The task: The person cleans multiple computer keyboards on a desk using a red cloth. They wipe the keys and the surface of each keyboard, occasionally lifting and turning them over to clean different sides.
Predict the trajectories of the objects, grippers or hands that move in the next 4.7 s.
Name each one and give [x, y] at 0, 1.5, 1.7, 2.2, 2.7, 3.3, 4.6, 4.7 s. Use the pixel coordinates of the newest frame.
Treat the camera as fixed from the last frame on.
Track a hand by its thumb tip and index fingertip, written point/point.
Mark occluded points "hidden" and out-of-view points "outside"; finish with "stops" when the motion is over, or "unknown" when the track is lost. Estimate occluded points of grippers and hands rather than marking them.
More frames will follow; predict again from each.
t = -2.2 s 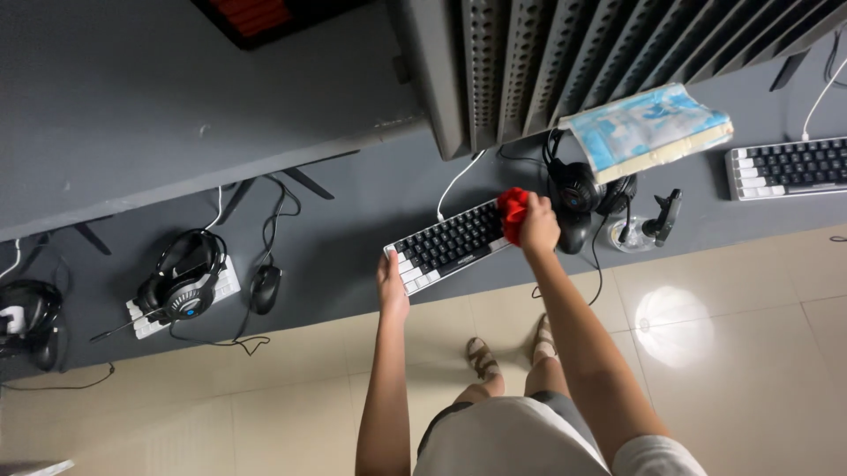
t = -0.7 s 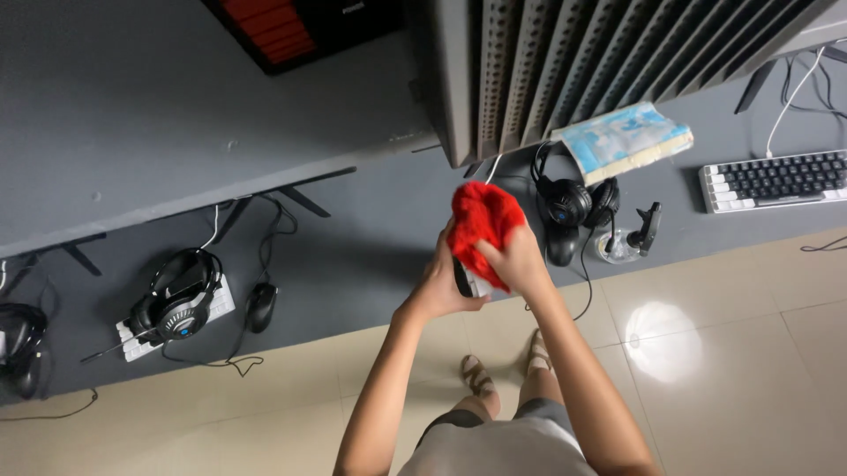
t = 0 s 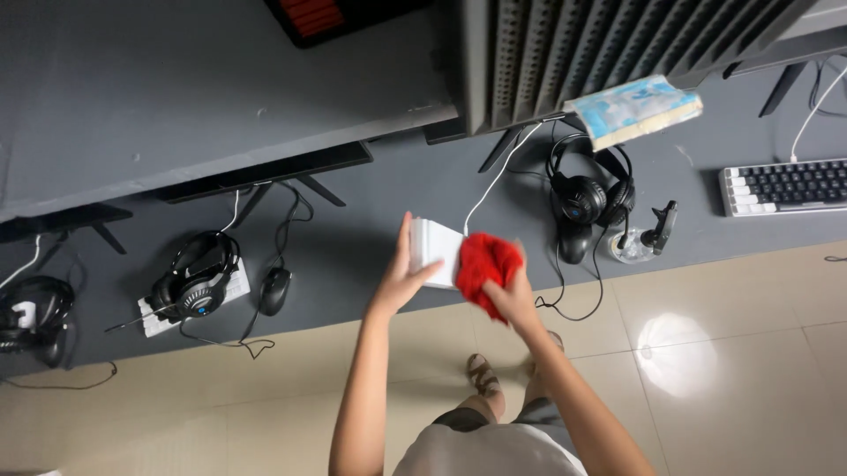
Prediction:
red cloth: [487, 268] [505, 244] [519, 252] [538, 248] [452, 274] [515, 243] [529, 257] [529, 257]
black and white keyboard: [441, 253] [469, 267] [465, 266] [448, 255] [479, 252] [463, 260] [419, 249] [424, 248]
white keyboard cable: [498, 175] [498, 175] [498, 175] [498, 175] [498, 175] [498, 175] [462, 153] [462, 152]
left hand: [444, 276]/[412, 211] [458, 267]/[449, 228] [444, 257]/[434, 220] [380, 256]/[373, 241] [417, 268]/[400, 260] [420, 259]/[405, 242] [453, 300]/[452, 277] [462, 294]/[462, 273]
right hand: [486, 280]/[505, 242] [511, 243]/[511, 226] [520, 246]/[526, 231] [547, 250]/[546, 236] [454, 295]/[461, 268] [517, 249]/[528, 230] [457, 204]/[446, 184] [458, 203]/[447, 187]

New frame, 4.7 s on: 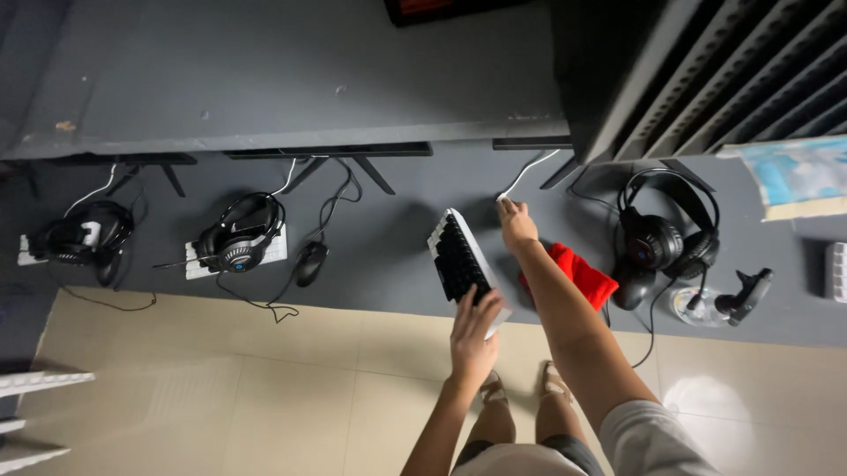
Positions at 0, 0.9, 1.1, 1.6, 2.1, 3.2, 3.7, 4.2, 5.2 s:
red cloth: [578, 276] [578, 276] [578, 276] [578, 276] [578, 276] [571, 296] [554, 280] [598, 288] [367, 391]
black and white keyboard: [463, 264] [484, 277] [483, 279] [487, 288] [511, 292] [521, 280] [506, 266] [519, 268] [519, 270]
white keyboard cable: [524, 171] [569, 175] [563, 183] [579, 204] [587, 198] [561, 191] stops
left hand: [493, 321]/[499, 301] [514, 324]/[528, 307] [510, 321]/[493, 296] [518, 348]/[494, 312] [540, 351]/[516, 317] [549, 340]/[531, 303] [518, 318]/[517, 283] [549, 322]/[543, 287] [353, 355]/[348, 339]
right hand: [507, 220]/[499, 201] [505, 232]/[503, 230] [509, 246]/[505, 245] [518, 268]/[514, 263] [524, 263]/[522, 262] [552, 276]/[551, 248] [565, 295]/[557, 274] [592, 300]/[607, 273] [394, 364]/[389, 314]

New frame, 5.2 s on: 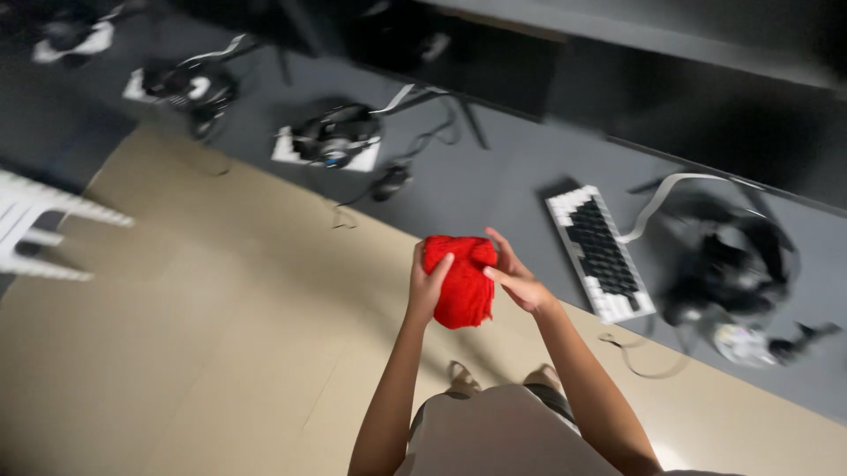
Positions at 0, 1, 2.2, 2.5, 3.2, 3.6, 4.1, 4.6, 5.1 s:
red cloth: [461, 279] [315, 187] [337, 188] [373, 204] [369, 193] [297, 156] [298, 152] [316, 138] [263, 112]
black headset with microphone: [336, 134] [336, 134] [404, 152] [435, 173] [422, 158] [411, 161] stops
left hand: [443, 253]/[436, 241] [301, 176]/[299, 178] [340, 157]/[357, 167] [377, 174]/[391, 185] [366, 163]/[383, 170] [293, 130]/[319, 141] [295, 154]/[300, 157] [299, 146]/[299, 150] [286, 117]/[306, 126]
right hand: [485, 269]/[485, 230] [317, 190]/[324, 165] [383, 180]/[380, 160] [418, 195]/[420, 181] [386, 164]/[390, 148] [292, 142]/[333, 136] [310, 144]/[317, 148] [312, 156]/[321, 135] [274, 134]/[276, 110]

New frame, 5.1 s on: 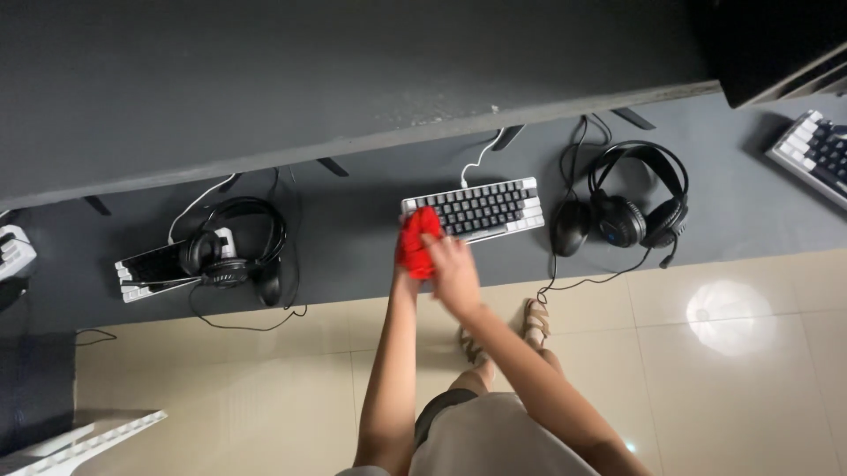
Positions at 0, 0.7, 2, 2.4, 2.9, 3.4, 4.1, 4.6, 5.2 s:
red cloth: [420, 242] [451, 243] [436, 247] [504, 218] [400, 267] [494, 229] [545, 223] [538, 224] [451, 210]
black and white keyboard: [472, 214] [458, 229] [465, 242] [446, 250] [451, 249] [444, 257] [455, 241] [493, 238] [463, 254]
left hand: [400, 223]/[418, 218] [400, 222]/[410, 214] [413, 251]/[397, 228] [383, 262]/[372, 248] [383, 257]/[384, 244] [387, 262]/[383, 249] [377, 254]/[388, 245] [507, 273]/[463, 211] [486, 273]/[470, 213]
right hand: [444, 259]/[434, 230] [459, 260]/[454, 217] [438, 267]/[442, 218] [520, 224]/[508, 197] [414, 288]/[404, 247] [511, 238]/[498, 207] [529, 233]/[532, 211] [517, 253]/[544, 220] [449, 231]/[461, 183]

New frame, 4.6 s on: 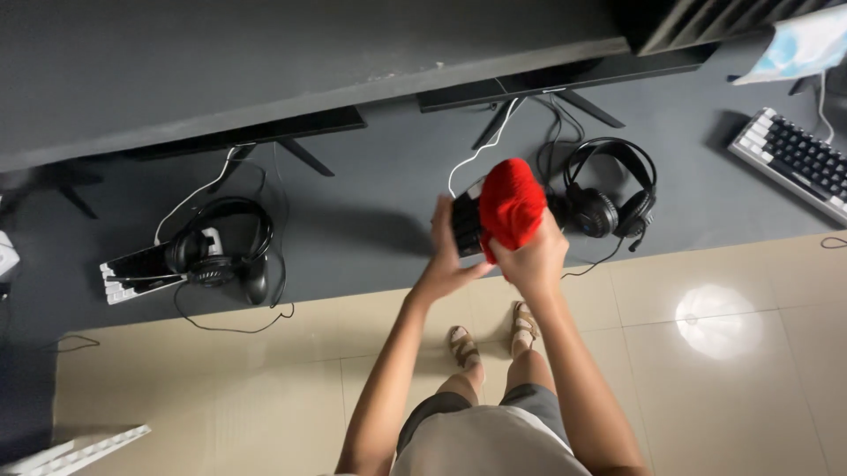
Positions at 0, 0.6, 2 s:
red cloth: [511, 206] [429, 194] [467, 246]
black and white keyboard: [471, 223] [442, 238] [425, 235]
left hand: [487, 261]/[443, 201] [466, 258]/[449, 200] [377, 244]/[375, 231]
right hand: [493, 235]/[516, 202] [428, 214]/[438, 168] [451, 261]/[465, 232]

